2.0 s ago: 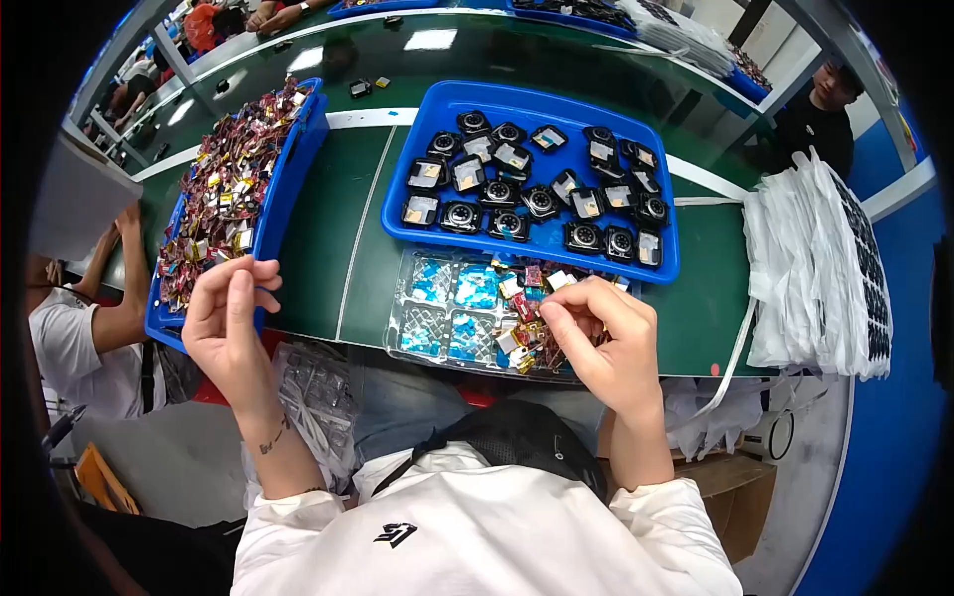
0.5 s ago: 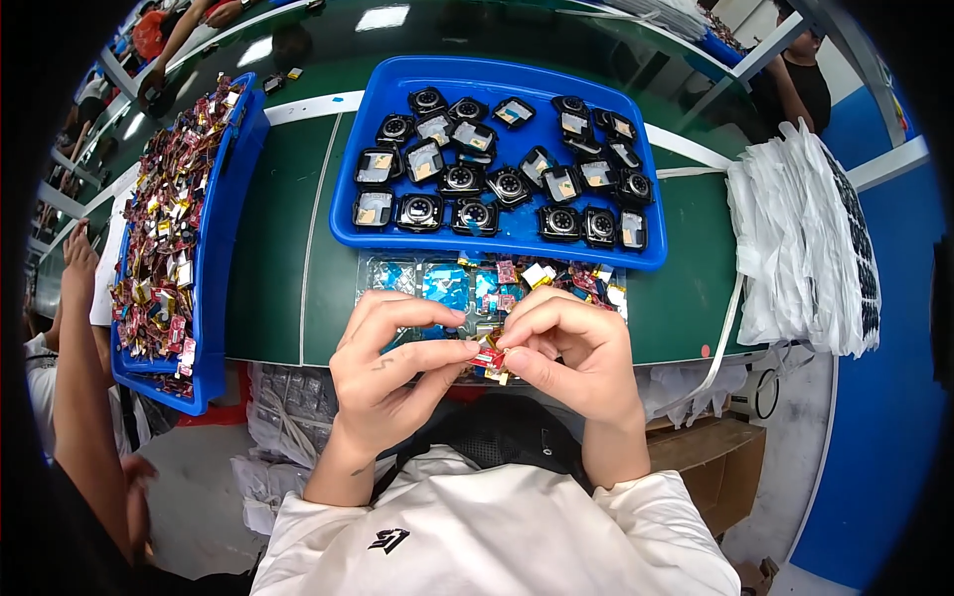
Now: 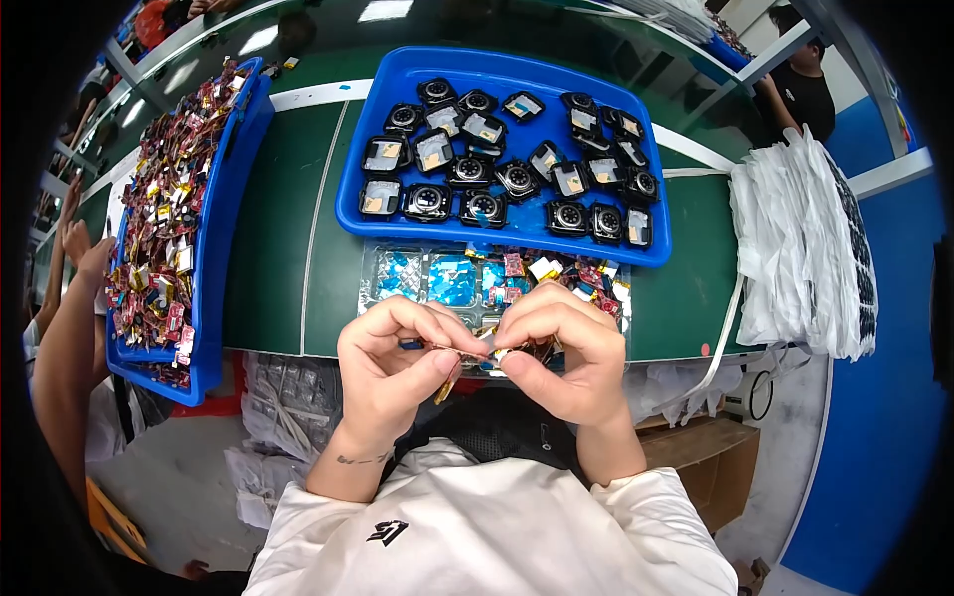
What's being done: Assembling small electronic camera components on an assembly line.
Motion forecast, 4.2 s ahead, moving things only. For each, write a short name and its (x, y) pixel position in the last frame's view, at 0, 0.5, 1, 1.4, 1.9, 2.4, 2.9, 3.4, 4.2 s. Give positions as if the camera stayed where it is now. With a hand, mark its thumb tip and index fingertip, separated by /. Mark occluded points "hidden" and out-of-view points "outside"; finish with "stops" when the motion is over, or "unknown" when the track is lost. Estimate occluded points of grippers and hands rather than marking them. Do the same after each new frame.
black square housing with silver insert: (483, 128) (483, 128) (483, 128) (483, 128) (483, 128) (483, 128) (483, 128) (483, 128) (523, 122)
red circuit board with wired battery: (467, 362) (489, 358) (495, 341) (525, 340) (523, 346) (502, 322) (484, 307) (498, 308) (395, 293)
left hand: (463, 357)/(448, 347) (489, 383)/(460, 263) (488, 373)/(488, 361) (515, 363)/(516, 359) (512, 355)/(516, 350) (473, 343)/(476, 334) (455, 324)/(459, 317) (473, 330)/(475, 316) (415, 283)/(417, 283)
right hand: (500, 353)/(510, 339) (494, 365)/(496, 331) (507, 344)/(507, 322) (536, 340)/(543, 332) (536, 348)/(559, 339) (538, 307)/(543, 293) (530, 286)/(520, 280) (528, 300)/(527, 264) (502, 131)/(525, 122)

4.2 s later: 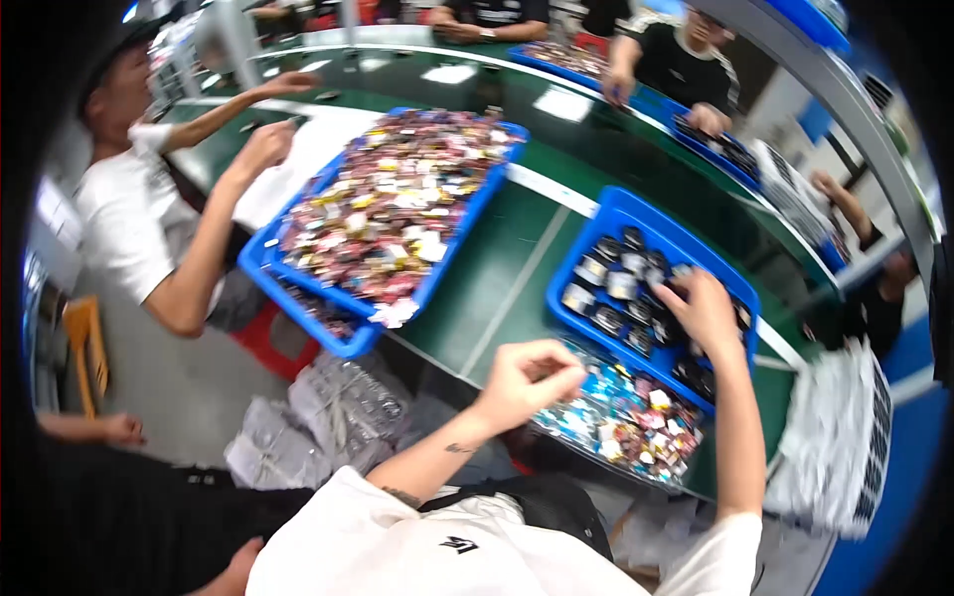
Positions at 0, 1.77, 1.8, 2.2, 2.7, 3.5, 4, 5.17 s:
black square housing with silver insert: (678, 291) (650, 392) (654, 394) (651, 396) (633, 400) (640, 392) (653, 398) (652, 396)
red circuit board with wired battery: (560, 372) (603, 420) (609, 415) (595, 396) (586, 398) (605, 406) (627, 418) (639, 406)
left hand: (578, 373)/(579, 373) (628, 429)/(627, 426) (635, 417)/(636, 415) (633, 394)/(636, 388) (623, 395)/(622, 393) (634, 404)/(638, 393) (628, 423)/(629, 409) (650, 393)/(645, 383)
right hand: (661, 291)/(676, 289) (654, 394)/(669, 373) (654, 397)/(667, 375) (647, 409)/(662, 370) (636, 409)/(647, 379) (650, 404)/(657, 390) (658, 404)/(676, 393) (666, 408)/(679, 399)

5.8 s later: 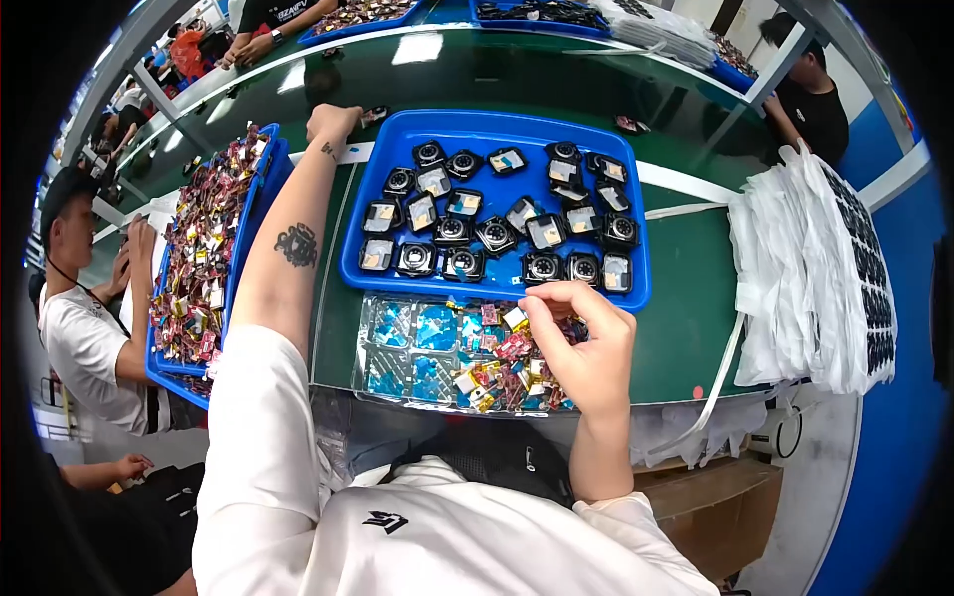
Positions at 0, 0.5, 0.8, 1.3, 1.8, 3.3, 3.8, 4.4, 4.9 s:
black square housing with silver insert: (376, 113) (357, 117) (357, 117) (357, 117) (357, 117) (357, 117) (357, 117) (357, 117) hidden
black square housing with silver insert: (464, 203) (464, 203) (464, 203) (464, 203) (464, 203) (464, 203) (474, 207) (511, 240) (502, 298)
red circuit board with wired battery: hidden (483, 369) (473, 386) (471, 387) (462, 364) (414, 366) (426, 372) (425, 380) (451, 382)
left hand: (358, 110)/(345, 116) (453, 247)/(448, 232) (462, 391)/(468, 377) (448, 387)/(454, 379) (444, 382)/(435, 373) (436, 368)/(440, 364) (448, 374)/(448, 371) (445, 375)/(442, 371) (471, 381)/(465, 375)
right hand: (531, 306)/(538, 298) (487, 371)/(500, 356) (490, 395)/(496, 381) (482, 388)/(488, 372) (489, 374)/(483, 355) (496, 359)/(492, 321) (479, 199)/(489, 187) (527, 232)/(536, 219) (517, 297)/(546, 290)

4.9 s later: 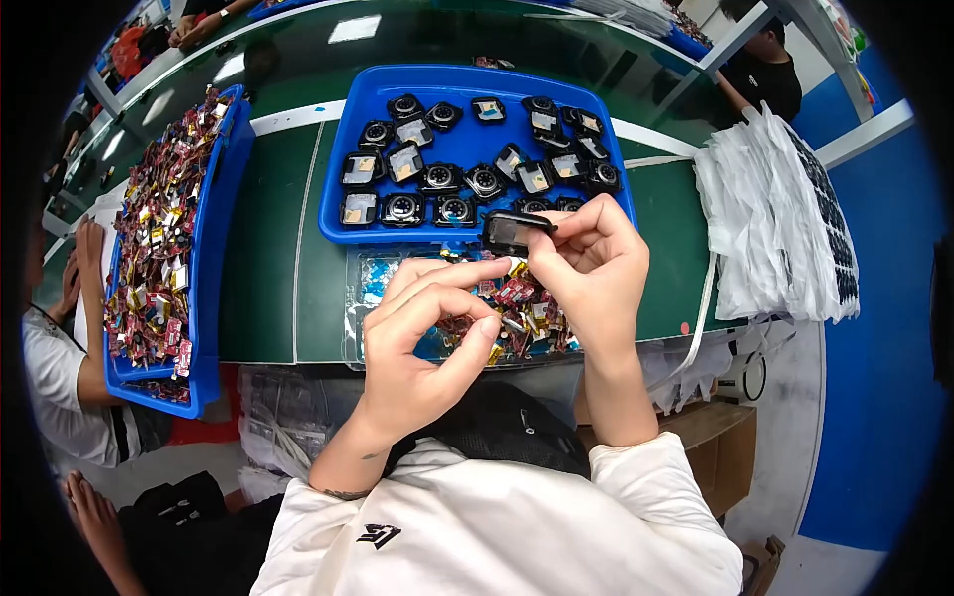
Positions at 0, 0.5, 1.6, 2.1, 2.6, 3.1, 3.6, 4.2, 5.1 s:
black square housing with silver insert: (516, 232) (476, 275) (480, 269) (495, 278) (492, 285) (488, 292) (618, 62) (577, 78) (577, 78)
red circuit board with wired battery: (470, 325) (441, 307) (454, 290) (468, 293) (474, 297) (481, 306) (602, 77) (575, 83) hidden
left hand: (491, 322)/(486, 315) (451, 291)/(445, 293) (458, 287)/(448, 274) (455, 308)/(448, 300) (460, 306)/(455, 299) (472, 316)/(455, 296) (466, 317)/(463, 317) (433, 294)/(438, 272) (440, 314)/(446, 298)
right hand: (529, 231)/(558, 223) (480, 285)/(487, 251) (493, 274)/(502, 257) (496, 275)/(499, 252) (485, 294)/(491, 266) (495, 309)/(493, 278) (618, 77)/(620, 83) (612, 69)/(610, 77) (514, 299)/(502, 261)

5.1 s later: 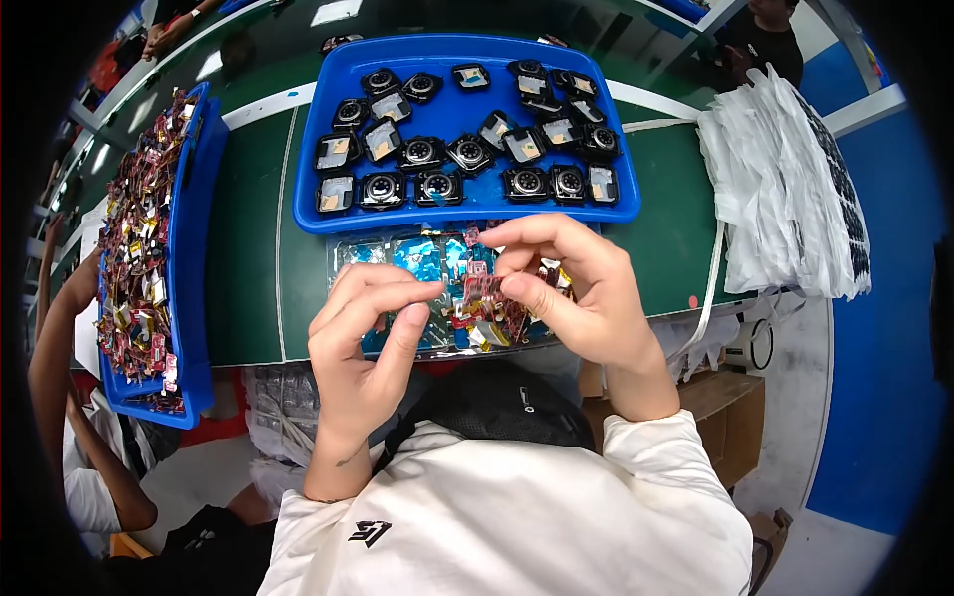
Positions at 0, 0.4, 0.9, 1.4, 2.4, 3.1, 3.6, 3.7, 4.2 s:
black square housing with silver insert: (523, 145) (523, 145) (523, 145) (523, 145) (523, 145) (537, 150) (472, 257) (461, 269) (460, 274)
red circuit board with wired battery: (484, 295) (444, 325) (427, 319) (443, 333) (427, 349) (420, 347) (416, 295) (414, 291) (418, 285)
left hand: (426, 303)/(431, 285) (419, 324)/(408, 319) (426, 328)/(409, 321) (454, 345)/(444, 331) (447, 350)/(438, 345) (437, 349)/(431, 346) (442, 295)/(437, 290) (440, 284)/(435, 280) (439, 278)/(434, 275)
right hand: (506, 283)/(490, 242) (468, 317)/(461, 294) (471, 322)/(465, 298) (472, 325)/(476, 300) (493, 284)/(502, 274) (537, 154)/(538, 131) (484, 265)/(484, 220) (470, 281)/(467, 231) (465, 289)/(453, 243)

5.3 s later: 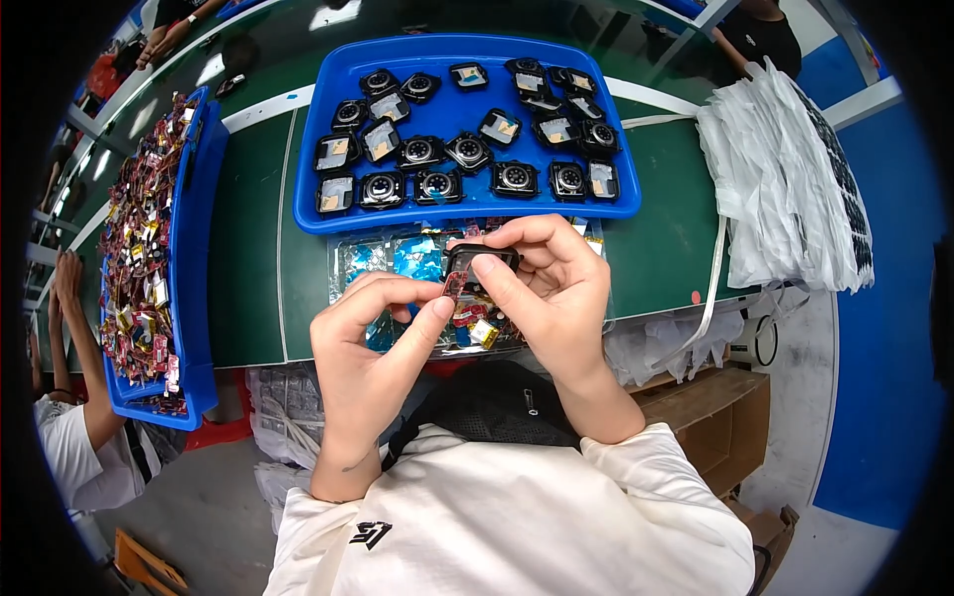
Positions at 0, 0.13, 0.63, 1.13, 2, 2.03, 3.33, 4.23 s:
black square housing with silver insert: (481, 265) (483, 273) (477, 288) (478, 278) (595, 48) (593, 49) hidden hidden
red circuit board with wired battery: (455, 286) (460, 291) (452, 295) (457, 293) (578, 44) (574, 45) hidden hidden
red circuit board with wired battery: hidden hidden hidden hidden hidden hidden (443, 278) (444, 254)
left hand: (445, 306)/(438, 292) (448, 307)/(444, 296) (441, 291)/(427, 277) (453, 296)/(433, 277) (419, 280)/(420, 275) (424, 280)/(423, 274) (446, 284)/(434, 275) (429, 290)/(438, 250)
right hand: (482, 264)/(489, 237) (481, 273)/(488, 248) (468, 301)/(484, 275) (478, 277)/(470, 248) (588, 41)/(595, 50) (591, 41)/(594, 48) (459, 284)/(456, 257) (483, 281)/(495, 248)

